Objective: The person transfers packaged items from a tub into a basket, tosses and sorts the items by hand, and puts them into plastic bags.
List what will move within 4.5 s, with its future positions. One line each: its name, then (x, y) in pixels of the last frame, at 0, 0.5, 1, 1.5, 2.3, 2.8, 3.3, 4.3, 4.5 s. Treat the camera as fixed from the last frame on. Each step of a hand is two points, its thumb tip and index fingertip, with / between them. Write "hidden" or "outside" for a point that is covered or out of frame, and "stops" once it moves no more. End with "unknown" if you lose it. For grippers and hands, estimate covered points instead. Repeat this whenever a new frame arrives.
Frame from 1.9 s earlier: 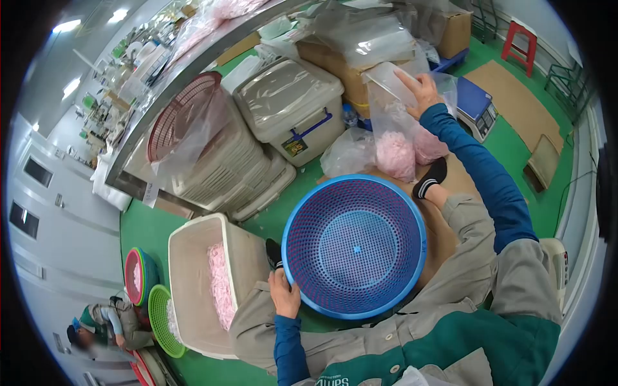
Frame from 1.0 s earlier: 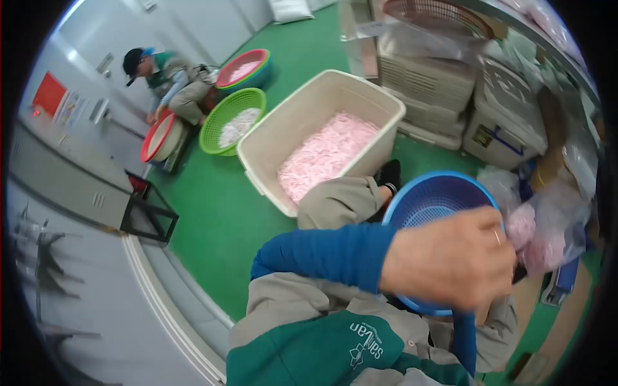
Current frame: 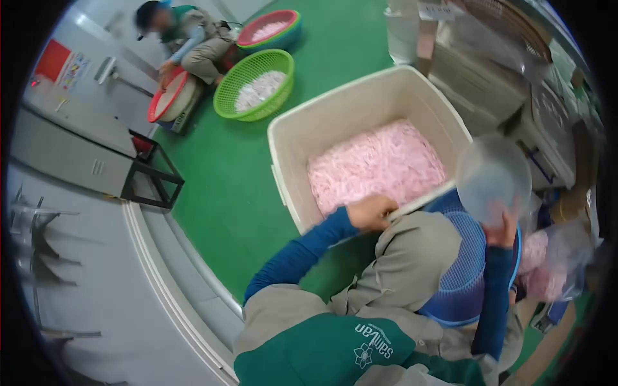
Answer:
translucent plastic bowl: (493, 179) (429, 133) (410, 153) (400, 164) (420, 149) (489, 202) (440, 136) (377, 129) (369, 141)
pile of small pink packets: hidden hidden hidden (392, 193) (418, 165) (464, 243) (453, 259) stops
left hand: (393, 228)/(398, 216) (340, 164)/(325, 158) (366, 189)/(339, 192) (398, 167)/(377, 159) (333, 120)/(335, 118) (337, 122)/(345, 124) (326, 132)/(329, 133) (337, 155)/(321, 158) (351, 152)/(337, 157)
right hand: (502, 216)/(509, 201) (443, 156)/(445, 123) (427, 166)/(414, 142) (411, 167)/(398, 150) (438, 147)/(426, 131) (508, 222)/(507, 195) (471, 129)/(459, 109) (392, 146)/(384, 120) (386, 157)/(378, 134)

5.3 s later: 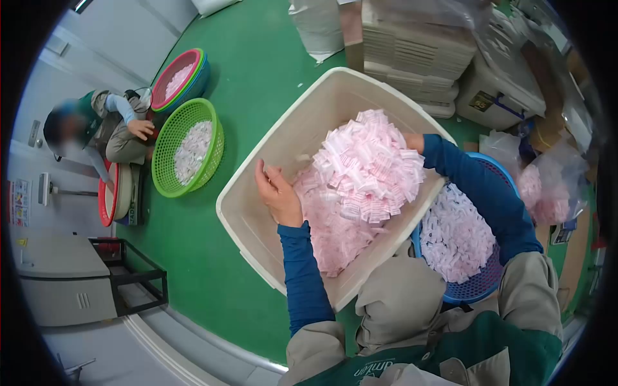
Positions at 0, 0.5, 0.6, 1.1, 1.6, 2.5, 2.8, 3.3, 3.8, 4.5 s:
blue perforated plastic basket: (465, 230) (465, 230) (465, 230) (465, 230) (465, 230) (465, 230) (465, 230) (465, 230) (465, 231) (493, 231)
translucent plastic bowl: (377, 166) (493, 197) (490, 210) (534, 214) (545, 250) (533, 254) (533, 254) (533, 254) hidden hidden
pile of small pink packets: (456, 234) (456, 234) (456, 234) (456, 234) (456, 234) (456, 234) (456, 234) (456, 234) (458, 234) (484, 239)
left hand: (271, 168)/(263, 161) (287, 165)/(288, 159) (295, 161)/(296, 157) (345, 176)/(342, 176) (369, 280)/(362, 264) (359, 277)/(354, 267) (355, 269)/(351, 258) (420, 272)/(414, 254) (435, 230)/(428, 230) (443, 228)/(431, 225)
right hand: (391, 156)/(375, 146) (512, 197)/(508, 176) (515, 215)/(514, 185) (541, 244)/(557, 219) (543, 262)/(540, 257) (442, 213)/(439, 209) (472, 215)/(472, 215) (530, 192)/(533, 185) (510, 247)/(520, 238) (546, 242)/(541, 237)

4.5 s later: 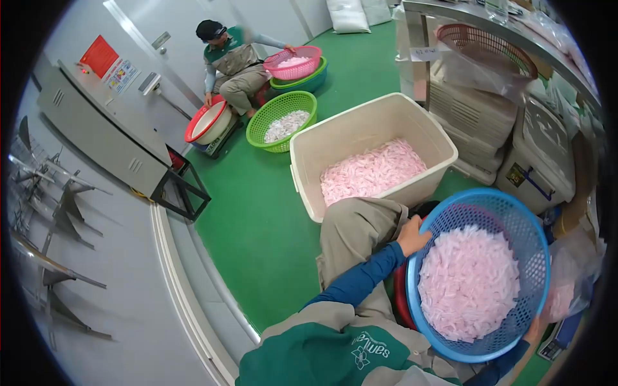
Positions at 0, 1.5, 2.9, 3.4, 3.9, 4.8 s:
blue perforated plastic basket: (478, 275) (482, 269) (474, 255) (465, 263) (468, 263) (456, 272)
pile of small pink packets: (468, 283) (474, 274) (468, 264) (463, 271) (465, 269) (453, 276)
right hand: (528, 315)/(526, 311) (534, 325)/(531, 310) (517, 316)/(519, 306) (511, 319)/(517, 309) (510, 317)/(504, 319) (484, 323)/(482, 332)

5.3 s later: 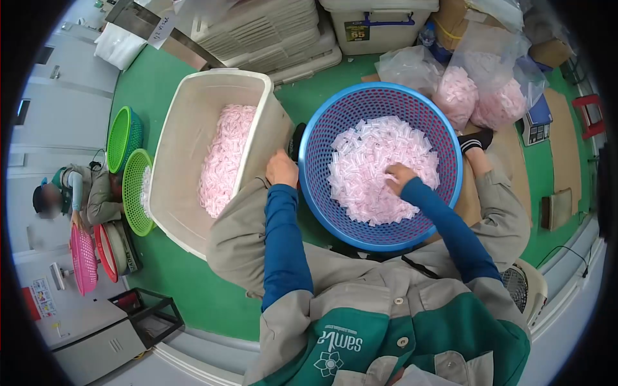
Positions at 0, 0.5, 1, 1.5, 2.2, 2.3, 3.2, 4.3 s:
left hand: (289, 161)/(286, 162) (291, 175)/(288, 177) (292, 169)/(291, 173) (293, 166)/(292, 171) (291, 170)/(291, 175) (291, 172)/(290, 175) (293, 173)/(294, 169) (294, 173)/(290, 167)
right hand: (389, 181)/(389, 174) (340, 157)/(333, 148) (344, 149)/(341, 137) (350, 135)/(349, 133) (428, 99)/(426, 96) (421, 131)/(422, 125) unknown

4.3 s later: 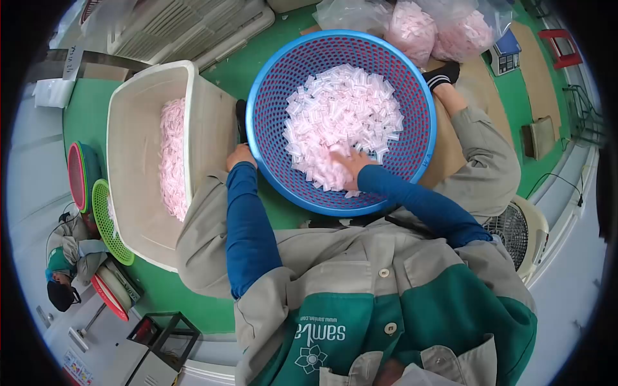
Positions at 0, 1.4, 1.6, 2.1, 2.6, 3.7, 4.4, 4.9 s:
left hand: (249, 153)/(243, 148) (249, 156)/(248, 150) (249, 157)/(245, 151) (248, 156)/(244, 151) (248, 156)/(244, 151) (247, 156)/(246, 151) (244, 150)/(242, 147) (342, 144)/(336, 127)
right hand: (347, 184)/(332, 154) (349, 117)/(339, 90) (362, 156)/(348, 127) (342, 114)/(326, 93) (324, 171)/(298, 157) (337, 114)/(323, 92) (348, 159)/(348, 135) (386, 136)/(387, 135)

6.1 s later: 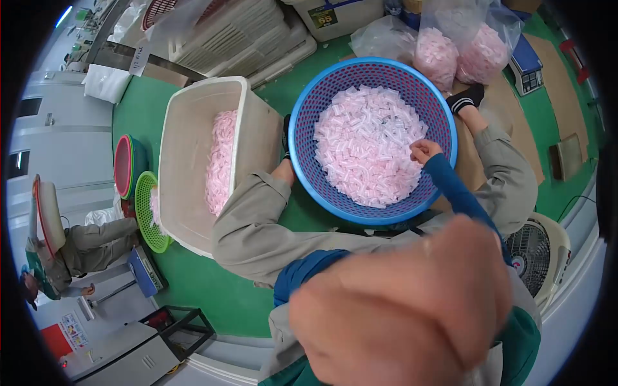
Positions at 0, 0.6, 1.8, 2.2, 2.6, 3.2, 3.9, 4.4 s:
blue perforated plastic basket: (372, 141) (372, 141) (376, 142) (371, 93) (375, 128) (379, 138) (378, 134) (374, 127)
pile of small pink packets: (370, 146) (370, 146) (373, 153) (365, 91) (376, 135) (381, 146) (381, 140) (379, 138)
left hand: outside/(449, 384) (314, 158)/(299, 152) (278, 162)/(289, 159) (255, 171)/(267, 162) (265, 162)/(278, 159) (273, 161)/(284, 159) (268, 159)/(280, 158) (264, 153)/(274, 152)
right hand: (413, 149)/(411, 147) (467, 106)/(469, 101) (470, 112)/(469, 110) (496, 121)/(490, 121) (485, 118)/(481, 116) (482, 122)/(476, 124) (487, 125)/(479, 127) (477, 112)/(472, 111)

